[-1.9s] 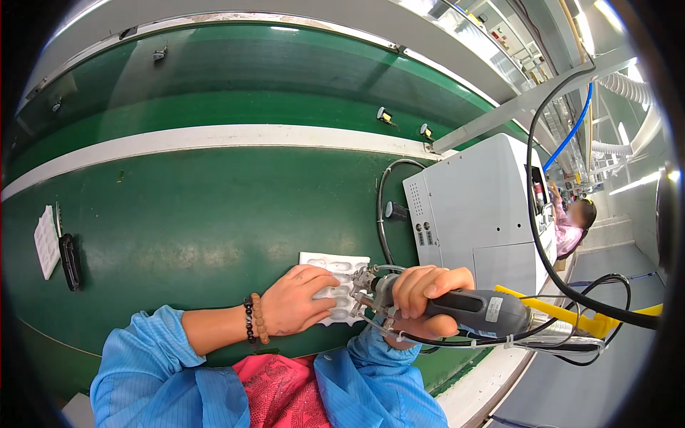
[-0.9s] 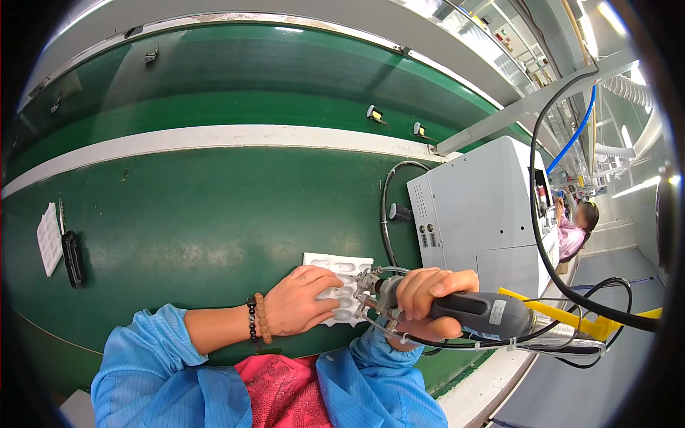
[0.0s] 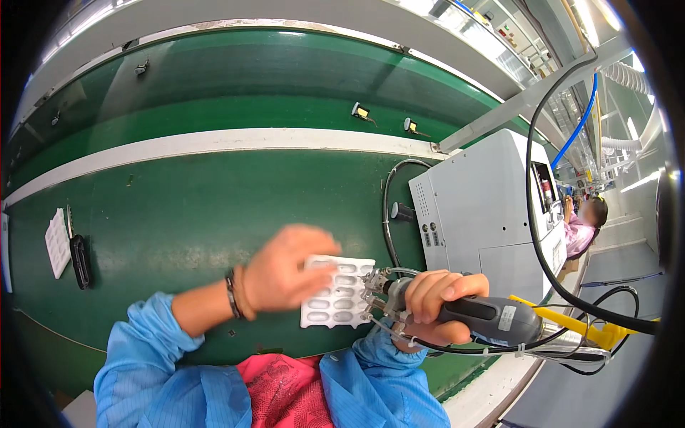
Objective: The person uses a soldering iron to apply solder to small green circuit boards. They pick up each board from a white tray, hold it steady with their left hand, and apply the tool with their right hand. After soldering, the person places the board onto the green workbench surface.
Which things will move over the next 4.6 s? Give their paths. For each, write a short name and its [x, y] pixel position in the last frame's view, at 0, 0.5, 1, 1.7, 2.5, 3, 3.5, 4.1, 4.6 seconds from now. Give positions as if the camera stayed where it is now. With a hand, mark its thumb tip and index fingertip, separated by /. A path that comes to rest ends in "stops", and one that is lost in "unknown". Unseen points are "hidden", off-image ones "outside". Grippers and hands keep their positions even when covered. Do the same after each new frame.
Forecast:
gray electric driver tool with feed tube: [471, 311] [477, 306] [472, 308] [477, 318] [443, 300] [433, 294] [472, 325] [474, 319] [485, 318]
small green circuit board in black housing: [361, 111] [359, 114] [355, 145] [364, 272] [337, 263] [335, 264] [338, 265] [276, 104] [254, 71]
small green circuit board in black housing: [411, 126] [411, 126] [411, 126] [411, 126] [411, 126] [411, 126] [411, 126] [411, 126] [370, 112]
left hand: [326, 279]/[336, 266] [348, 121]/[361, 109] [343, 148]/[343, 136] [329, 272]/[337, 261] [334, 283]/[339, 262] [335, 283]/[341, 263] [336, 283]/[338, 263] [279, 115]/[273, 100] [336, 126]/[349, 116]
right hand: [463, 349]/[453, 294] [467, 349]/[462, 296] [469, 362]/[468, 297] [472, 370]/[469, 299] [457, 363]/[449, 290] [436, 356]/[431, 285] [500, 382]/[499, 326] [469, 365]/[466, 314] [467, 357]/[467, 310]

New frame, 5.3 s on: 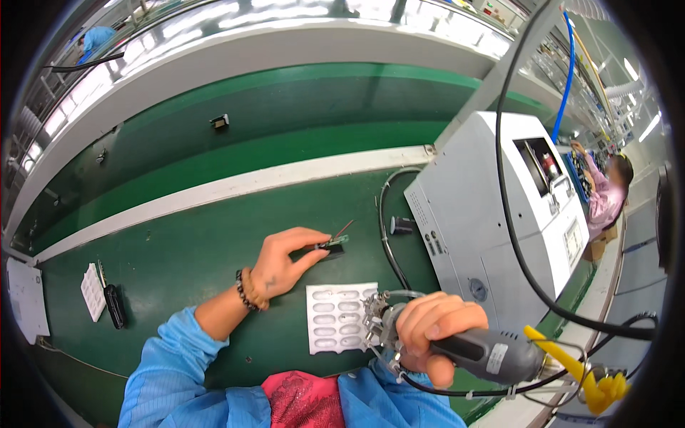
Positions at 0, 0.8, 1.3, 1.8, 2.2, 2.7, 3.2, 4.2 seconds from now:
gray electric driver tool with feed tube: [460, 342] [440, 338] [396, 335] [381, 331] [411, 334] [473, 349] [457, 345] [428, 338]
small green circuit board in black housing: [332, 245] [340, 293] [325, 294] [320, 296] [322, 295] [308, 301] [211, 150] [211, 150]
left hand: [323, 252]/[325, 236] [330, 300]/[334, 282] [331, 303]/[335, 281] [331, 304]/[336, 282] [334, 306]/[336, 282] [327, 295]/[327, 275] [330, 322]/[335, 306] [340, 349]/[349, 335]
right hand: [433, 387]/[438, 332] [439, 403]/[437, 325] [401, 402]/[399, 323] [372, 396]/[377, 321] [418, 396]/[417, 323] [473, 394]/[473, 333] [443, 384]/[449, 324] [409, 379]/[418, 317]

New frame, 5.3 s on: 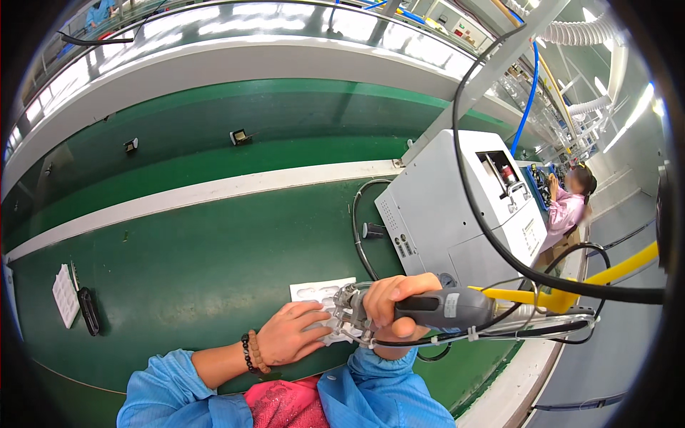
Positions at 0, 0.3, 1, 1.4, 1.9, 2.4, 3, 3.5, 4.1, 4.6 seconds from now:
gray electric driver tool with feed tube: [423, 306] [420, 306] [416, 308] [419, 309] [428, 311] [440, 319] [440, 315] [432, 340] [395, 335] [420, 335]
right hand: [400, 342]/[400, 290] [403, 344]/[400, 292] [402, 344]/[400, 292] [404, 345]/[400, 293] [412, 345]/[407, 296] [429, 362]/[418, 309] [442, 359]/[429, 306] [443, 382]/[431, 331] [401, 376]/[391, 328] [452, 382]/[430, 324]

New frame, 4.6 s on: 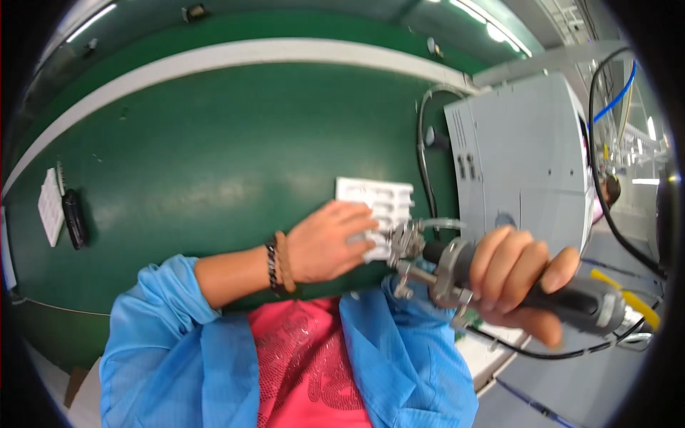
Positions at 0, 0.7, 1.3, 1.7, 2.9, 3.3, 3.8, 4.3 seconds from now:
gray electric driver tool with feed tube: [530, 287] [523, 278] [519, 278] hidden [536, 260] [523, 264] [528, 268] [504, 226]
small green circuit board in black housing: [433, 47] [433, 47] [433, 47] [433, 47] [389, 36] [403, 63] [385, 189] [371, 185]
left hand: [360, 259]/[364, 245] [359, 235]/[362, 225] [357, 233]/[364, 222] [356, 230]/[364, 222] [380, 40]/[387, 26] [393, 69]/[393, 53] [357, 198]/[362, 184] [356, 202]/[362, 183]

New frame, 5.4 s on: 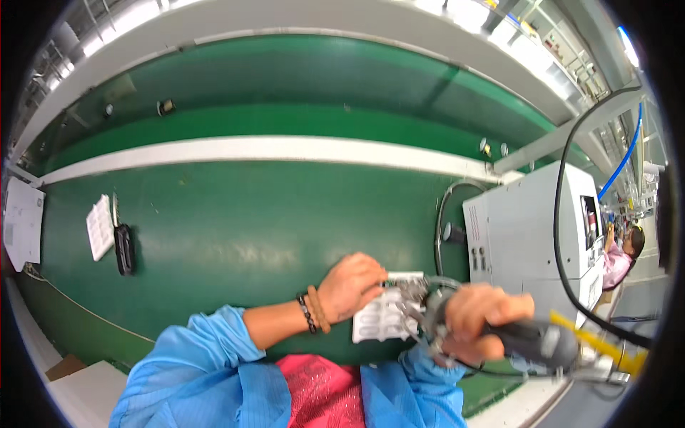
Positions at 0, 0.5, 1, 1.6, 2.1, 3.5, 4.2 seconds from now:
gray electric driver tool with feed tube: [498, 330] [513, 374] [517, 366] [513, 369] [520, 368] [512, 366] [507, 356]
small green circuit board in black housing: [392, 284] [398, 284] [314, 96] stops
small green circuit board in black housing: [485, 147] [485, 147] [485, 147] [485, 147] [485, 147] [418, 280] [406, 300]
left hand: [381, 292]/[386, 278] [375, 273]/[378, 257] [377, 238]/[381, 211] [373, 323]/[385, 311] [387, 288]/[399, 276] [393, 275]/[399, 263] [387, 299]/[391, 285]
right hand: [490, 370]/[501, 322] [493, 403]/[509, 359] [490, 397]/[509, 350] [494, 397]/[506, 353] [501, 398]/[517, 355] [504, 411]/[523, 365] [486, 389]/[503, 344]

